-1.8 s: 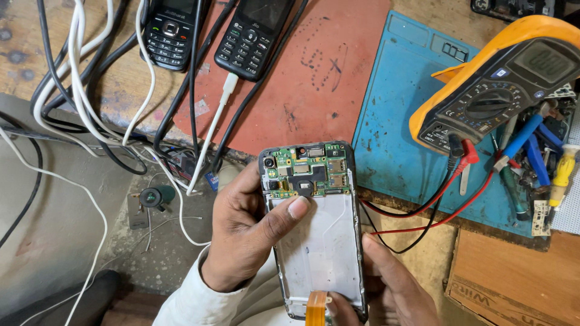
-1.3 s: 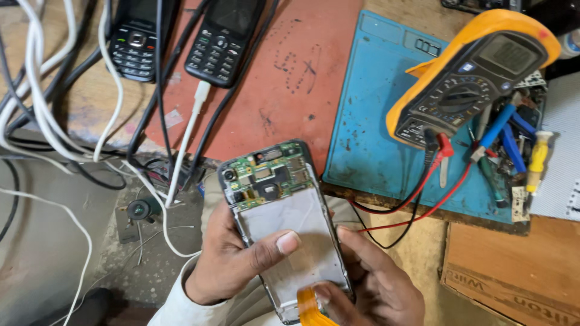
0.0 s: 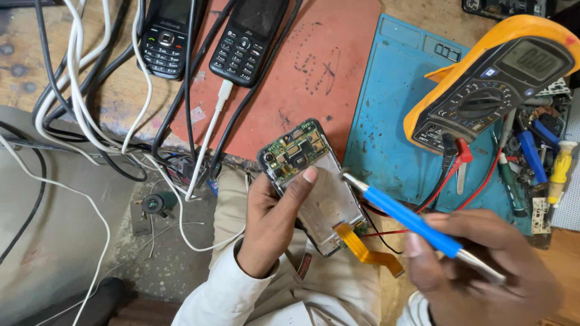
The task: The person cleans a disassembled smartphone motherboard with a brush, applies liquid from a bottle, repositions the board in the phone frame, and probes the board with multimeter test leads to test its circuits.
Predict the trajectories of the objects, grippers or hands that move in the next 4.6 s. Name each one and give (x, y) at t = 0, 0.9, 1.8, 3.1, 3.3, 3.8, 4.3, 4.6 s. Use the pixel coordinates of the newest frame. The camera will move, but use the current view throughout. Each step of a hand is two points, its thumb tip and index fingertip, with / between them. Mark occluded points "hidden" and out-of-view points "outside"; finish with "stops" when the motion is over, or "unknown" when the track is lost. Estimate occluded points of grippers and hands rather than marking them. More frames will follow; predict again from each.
disassembled smartphone: (313, 188) (317, 189) (318, 192) (322, 199) (318, 207) (302, 210) (300, 211) (306, 207)
blue-handled brush: (417, 224) (367, 198) (379, 180) (404, 198) (546, 207) outside (550, 129) (550, 129)
left hand: (309, 175)/(314, 161) (321, 188)/(329, 170) (324, 187)/(330, 174) (324, 191)/(329, 175) (316, 194)/(320, 176) (297, 201)/(305, 172) (295, 201)/(304, 176) (303, 190)/(309, 166)
right hand: (416, 236)/(440, 222) (335, 188)/(345, 164) (335, 171)/(346, 154) (362, 189)/(363, 175) (533, 216)/(514, 211) outside (489, 162)/(512, 144) (480, 155)/(490, 136)

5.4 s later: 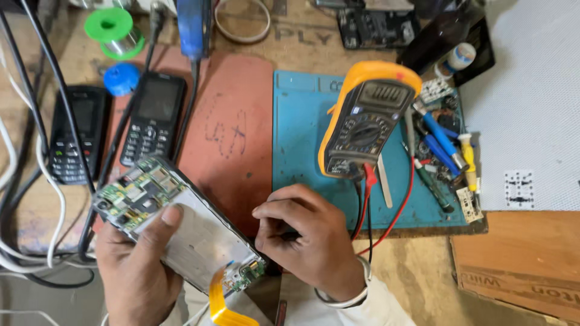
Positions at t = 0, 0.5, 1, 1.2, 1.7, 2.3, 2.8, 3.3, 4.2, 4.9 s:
disassembled smartphone: (181, 226) (190, 220) (223, 209) stops
small metal blade: hidden hidden (259, 169) (250, 173) stops
left hand: (172, 211)/(165, 188) (176, 192)/(173, 169) (227, 182)/(220, 162) (229, 184)/(224, 165) (233, 184)/(227, 163) (236, 183)/(228, 162) (240, 183)/(234, 165) (239, 181)/(234, 163) (236, 183)/(233, 167) (240, 183)/(235, 168)
right hand: (264, 223)/(260, 208) (269, 215)/(261, 201) (270, 185)/(273, 169) (261, 188)/(262, 171) (261, 187)/(264, 172) (266, 181)/(265, 168) (264, 181)/(261, 167) (264, 179)/(259, 167) (262, 180)/(263, 166) (263, 180)/(265, 168)

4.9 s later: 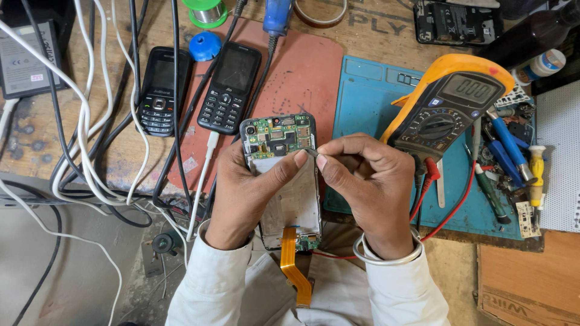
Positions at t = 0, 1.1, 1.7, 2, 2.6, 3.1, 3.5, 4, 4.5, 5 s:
small metal blade: (311, 152) (308, 160) (308, 173) (332, 163) (443, 199) (542, 254) (519, 252) (481, 226) hidden hidden
left hand: (300, 161)/(296, 146) (303, 167)/(293, 150) (301, 176)/(295, 149) (276, 174)/(288, 147) (266, 167)/(281, 143) (267, 167)/(280, 143) (265, 167)/(276, 143) (263, 165)/(275, 147) (263, 166)/(276, 143) (270, 158)/(280, 144)
right hand: (323, 161)/(325, 150) (316, 170)/(318, 157) (314, 180)/(315, 166) (342, 176)/(347, 165) (451, 209)/(461, 203) (549, 268)/(549, 262) (527, 260)/(531, 250) (491, 236)/(494, 225) (510, 196)/(519, 188) (507, 165)/(527, 161)

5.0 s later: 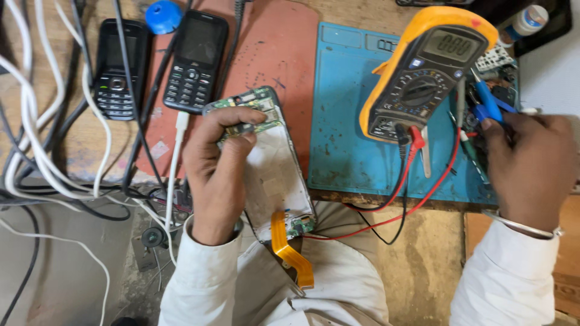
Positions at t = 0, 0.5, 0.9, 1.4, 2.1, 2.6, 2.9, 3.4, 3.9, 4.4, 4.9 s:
disassembled smartphone: (264, 165) (272, 161) (266, 152) (262, 153) (267, 155) (267, 155) (267, 156) (269, 154) (265, 155) (273, 157) (266, 175)
blue-handled brush: (488, 101) (513, 184) (328, 149) (315, 164) (326, 152) (318, 158) (326, 149) (326, 150) (322, 162) (335, 144) (358, 94)
left hand: (247, 136)/(257, 120) (263, 140)/(259, 108) (261, 137)/(244, 100) (260, 140)/(237, 99) (260, 138)/(238, 100) (260, 138)/(239, 98) (261, 138)/(242, 102) (261, 140)/(242, 100) (260, 140)/(241, 103) (261, 139)/(242, 104) (250, 154)/(231, 117)
right hand: (491, 131)/(510, 126) (466, 177)/(487, 169) (287, 130)/(303, 120) (283, 141)/(298, 127) (290, 139)/(304, 125) (276, 145)/(284, 124) (279, 140)/(286, 119) (286, 137)/(294, 121) (284, 156)/(286, 132) (285, 134)/(291, 117) (321, 79)/(339, 124)

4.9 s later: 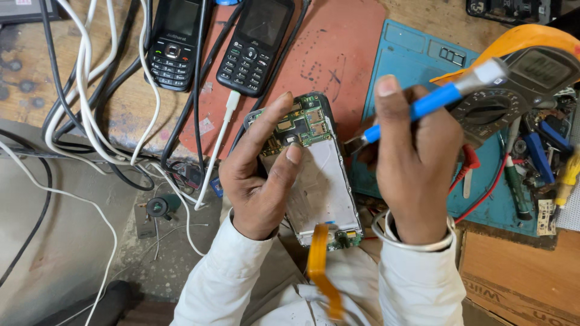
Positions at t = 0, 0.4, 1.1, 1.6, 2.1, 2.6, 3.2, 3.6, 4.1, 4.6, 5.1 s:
disassembled smartphone: (308, 172) (308, 171) (317, 172) (321, 173) (324, 173) (326, 174) (325, 175) (322, 174) (326, 176) (291, 198) (213, 192)
blue-handled brush: (424, 106) (357, 84) stops
left hand: (296, 148)/(282, 107) (294, 145)/(283, 104) (312, 153)/(310, 111) (322, 158)/(321, 113) (328, 167)/(329, 109) (331, 167)/(331, 115) (331, 169)/(331, 115) (326, 166)/(329, 111) (331, 167)/(304, 93) (291, 219)/(282, 178) (219, 209)/(196, 171)
right hand: (389, 84)/(391, 132) (391, 135)/(415, 92) (339, 175)/(388, 117) (355, 152)/(389, 107) (355, 156)/(386, 110) (354, 154)/(376, 110) (349, 155)/(355, 124) (346, 161)/(351, 124) (349, 150)/(353, 123) (348, 178)/(360, 140) (345, 205)/(352, 178)

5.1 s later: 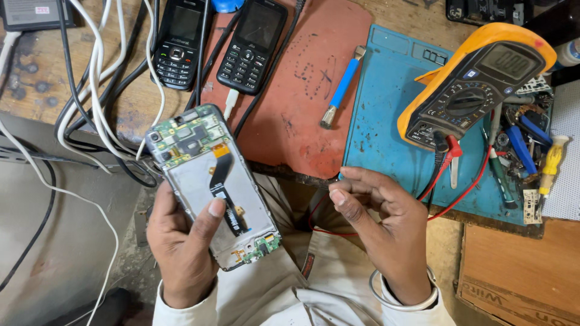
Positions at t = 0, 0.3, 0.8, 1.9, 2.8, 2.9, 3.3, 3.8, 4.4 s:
disassembled smartphone: (214, 187) (281, 179) (289, 129) (314, 127) (315, 123) (315, 122) (314, 121) (316, 122) (317, 125)
white charging cable: (194, 242) (194, 242) (194, 242) (313, 255) (312, 257) (313, 257) (312, 256) (320, 257) (320, 257)
multimeter probe with red lead: (495, 124) (495, 124) (495, 124) (495, 124) (495, 124) (495, 124) (495, 124) (495, 124) (549, 109)
left hand: (219, 202)/(197, 167) (283, 189)/(267, 143) (281, 128)/(247, 98) (323, 201)/(327, 185) (315, 195)/(331, 180) (317, 196)/(331, 181) (316, 195)/(330, 180) (315, 195)/(327, 171) (342, 274)/(359, 271)
right hand: (339, 198)/(345, 172) (376, 206)/(383, 189) (293, 239)/(294, 227) (342, 227)/(336, 221) (334, 222)/(332, 216) (334, 221)/(331, 215) (333, 217)/(330, 211) (491, 224)/(478, 229) (531, 120)/(528, 110)

